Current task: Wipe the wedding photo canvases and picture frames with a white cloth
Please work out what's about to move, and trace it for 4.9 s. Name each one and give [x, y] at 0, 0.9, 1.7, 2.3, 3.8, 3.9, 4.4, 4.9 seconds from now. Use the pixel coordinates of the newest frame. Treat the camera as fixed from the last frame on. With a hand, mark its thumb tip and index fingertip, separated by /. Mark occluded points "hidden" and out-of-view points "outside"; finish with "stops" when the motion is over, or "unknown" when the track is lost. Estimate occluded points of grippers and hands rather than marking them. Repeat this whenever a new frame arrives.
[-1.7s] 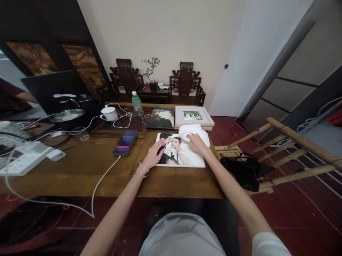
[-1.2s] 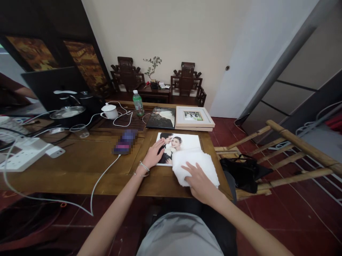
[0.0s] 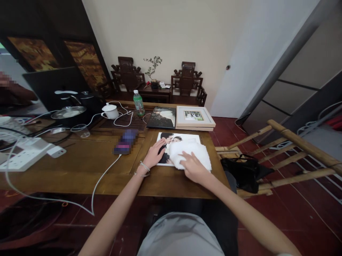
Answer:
white cloth: [190, 155] [196, 161] [175, 154] [187, 137] [196, 137] [196, 136] [199, 162] [193, 134]
left hand: [165, 149]/[167, 141] [165, 148]/[168, 141] [158, 143]/[162, 136] [166, 149]/[170, 144] stops
right hand: [189, 168]/[179, 166] [198, 177]/[187, 176] [176, 172]/[167, 173] [180, 145]/[176, 143] [194, 147]/[187, 143] [194, 145]/[187, 140] [200, 181]/[191, 180] [192, 141]/[184, 139]

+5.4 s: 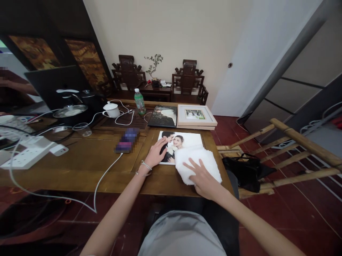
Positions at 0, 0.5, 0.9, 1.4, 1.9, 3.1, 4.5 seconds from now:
white cloth: [198, 165] [190, 134] [192, 162] [188, 136] [186, 157] [202, 152] [195, 140]
right hand: [199, 183]/[189, 182] [185, 142]/[179, 140] [190, 178]/[181, 177] [180, 144]/[174, 141] [189, 173]/[179, 173] [202, 169]/[193, 168] [195, 152]/[187, 149]

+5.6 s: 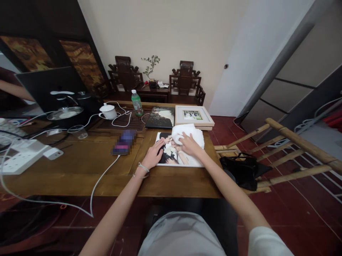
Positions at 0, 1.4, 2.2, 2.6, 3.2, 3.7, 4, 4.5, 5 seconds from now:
white cloth: [189, 136] [180, 158] [172, 134] [197, 139] [195, 145] [197, 153] [196, 157] [193, 137] [196, 164]
right hand: [185, 145]/[178, 142] [180, 176]/[172, 178] [169, 142]/[163, 140] [197, 150]/[189, 147] [196, 157]/[188, 155] [196, 167]/[188, 166] [198, 174]/[188, 173] [192, 146]/[184, 143] [198, 181]/[187, 181]

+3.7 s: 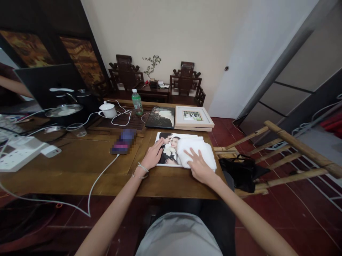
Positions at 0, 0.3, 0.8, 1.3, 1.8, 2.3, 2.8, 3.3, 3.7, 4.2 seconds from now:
white cloth: [197, 154] [196, 158] [192, 137] [195, 164] [190, 140] [190, 160] [185, 138] [187, 159] [179, 141] [192, 156]
right hand: [196, 168]/[187, 167] [197, 175]/[187, 174] [191, 147]/[184, 144] [198, 182]/[186, 181] [188, 149]/[181, 146] [190, 176]/[179, 175] [181, 147]/[174, 145] [188, 175]/[177, 173] [174, 152]/[167, 149] [195, 171]/[185, 170]

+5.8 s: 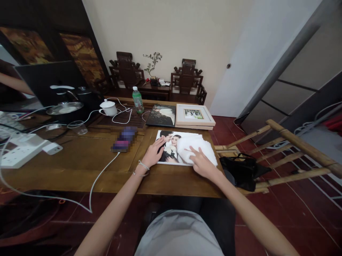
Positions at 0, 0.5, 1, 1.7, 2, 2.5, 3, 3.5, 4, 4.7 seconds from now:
white cloth: [197, 150] [194, 142] [192, 148] [189, 162] [185, 139] [187, 158] [191, 140] [188, 159] [181, 136] [199, 145]
right hand: [198, 164]/[188, 163] [194, 155]/[186, 154] [191, 160]/[182, 158] [189, 180]/[178, 179] [181, 147]/[174, 145] [186, 175]/[177, 175] [184, 149]/[178, 146] [193, 177]/[183, 178] [175, 142]/[169, 139] [199, 157]/[190, 155]

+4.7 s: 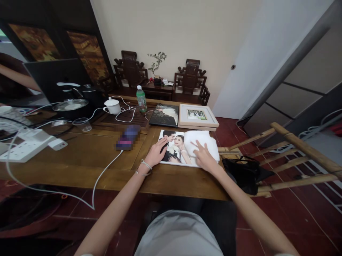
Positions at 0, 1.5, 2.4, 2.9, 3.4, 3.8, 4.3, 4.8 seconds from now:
white cloth: [201, 146] [197, 140] [204, 151] [181, 146] [232, 148] [215, 149] [222, 142] [207, 157]
white wedding photo canvas with wooden stand: [183, 148] [183, 148] [183, 148] [182, 147] [202, 131] [188, 144] [180, 149] [177, 151]
left hand: [167, 147]/[171, 140] [167, 147]/[171, 140] [167, 146]/[168, 136] [141, 134]/[145, 128] [169, 147]/[175, 147] [164, 141]/[166, 140] [162, 139]/[162, 141] [162, 139]/[162, 142]
right hand: [201, 158]/[192, 156] [194, 149]/[187, 145] [199, 162]/[195, 163] [171, 160]/[167, 159] [206, 143]/[212, 140] [220, 149]/[216, 142] [219, 160]/[218, 161] [207, 170]/[198, 173]

